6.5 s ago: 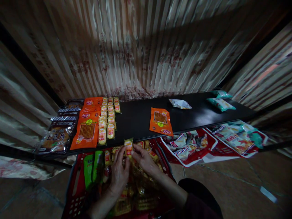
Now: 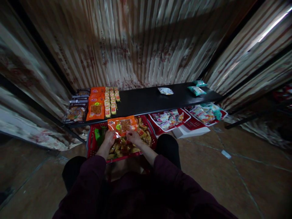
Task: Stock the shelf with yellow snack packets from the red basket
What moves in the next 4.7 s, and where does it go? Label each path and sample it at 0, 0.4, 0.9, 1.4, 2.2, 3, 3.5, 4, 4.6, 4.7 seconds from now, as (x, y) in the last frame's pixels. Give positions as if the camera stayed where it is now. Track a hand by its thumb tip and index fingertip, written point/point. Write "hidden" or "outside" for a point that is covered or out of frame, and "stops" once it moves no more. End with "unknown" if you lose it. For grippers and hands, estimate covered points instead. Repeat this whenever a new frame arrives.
orange snack pouch: (123, 127) (120, 135) (121, 132) (125, 130) (128, 126) (119, 126) (118, 131) (118, 135) (116, 138) (116, 138)
left hand: (118, 131)/(116, 127) (114, 135)/(115, 130) (111, 128)/(112, 126) (118, 136)/(117, 135) (121, 131)/(119, 126) (119, 129)/(121, 130) (115, 131)/(119, 130) (111, 132)/(116, 132) stops
right hand: (127, 135)/(126, 135) (126, 132)/(126, 127) (129, 133)/(128, 133) unknown

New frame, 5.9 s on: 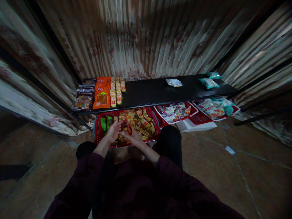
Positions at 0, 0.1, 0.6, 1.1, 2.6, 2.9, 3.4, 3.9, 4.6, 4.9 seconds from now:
orange snack pouch: (128, 123) (129, 124) (130, 124) (130, 125) (101, 97) stops
left hand: (118, 119)/(125, 121) (120, 120)/(126, 122) (124, 126)/(125, 122) (121, 127)/(121, 123) (97, 99)/(96, 95) (98, 100)/(96, 95) (99, 101)/(99, 98) (104, 101)/(102, 97) (107, 99)/(105, 94) (107, 98)/(105, 93)
right hand: (122, 133)/(125, 122) (125, 132)/(126, 123) (132, 129)/(132, 127) (131, 130)/(130, 129) (107, 111)/(105, 106) (106, 112)/(106, 106) (106, 111)/(105, 106) (107, 111)/(105, 105) (107, 112)/(106, 103) (107, 112)/(106, 101)

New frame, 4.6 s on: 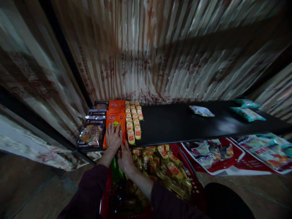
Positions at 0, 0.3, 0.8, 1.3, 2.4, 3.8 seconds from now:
left hand: (121, 131)/(119, 124) (121, 131)/(118, 123) (121, 130)/(118, 123) (120, 130)/(118, 123) (134, 144)/(126, 134) (156, 175)/(156, 164)
right hand: (121, 154)/(119, 138) (121, 152)/(119, 136) (120, 157)/(121, 141) (121, 160)/(120, 142) (142, 149)/(142, 140) (162, 167)/(158, 156)

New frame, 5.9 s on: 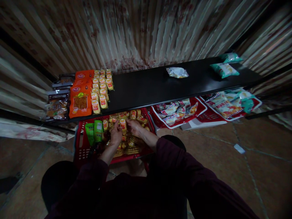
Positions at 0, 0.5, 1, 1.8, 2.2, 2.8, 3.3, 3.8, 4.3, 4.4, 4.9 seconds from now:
small yellow snack packet: (123, 125) (120, 125) (118, 124) (118, 125) (118, 126) (119, 127) (119, 126) (119, 124) (122, 123) (122, 122) (120, 118)
left hand: (120, 127)/(119, 120) (119, 125)/(119, 122) (121, 127)/(120, 125) (117, 128)/(116, 126) (115, 127)/(117, 126) (115, 127)/(117, 126) (114, 125)/(117, 124) (118, 130)/(116, 125) (121, 130)/(119, 124) (122, 130)/(120, 123) (119, 125)/(119, 117)
right hand: (126, 120)/(126, 122) (124, 120)/(124, 123) (124, 122)/(122, 123) (121, 127)/(118, 123) (120, 127)/(117, 121) (118, 133)/(116, 123) (120, 132)/(117, 124) (118, 128)/(117, 125) (122, 126)/(120, 123) (123, 125)/(121, 122) (122, 123)/(121, 120)

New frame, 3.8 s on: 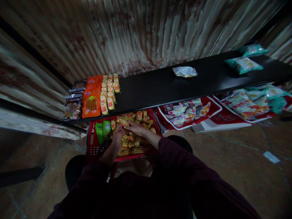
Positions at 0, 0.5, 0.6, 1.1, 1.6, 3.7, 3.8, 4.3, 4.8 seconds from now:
small yellow snack packet: (125, 124) (128, 124) (128, 123) (126, 119) (122, 112) (117, 90) stops
left hand: (124, 131)/(122, 125) (127, 130)/(125, 124) (128, 130)/(126, 124) (125, 126)/(125, 118) (121, 118)/(121, 112) (122, 95)/(121, 92) stops
right hand: (124, 128)/(123, 125) (127, 127)/(126, 123) (128, 126)/(127, 123) (127, 123)/(127, 121) (122, 116)/(121, 114) (122, 98)/(118, 93) stops

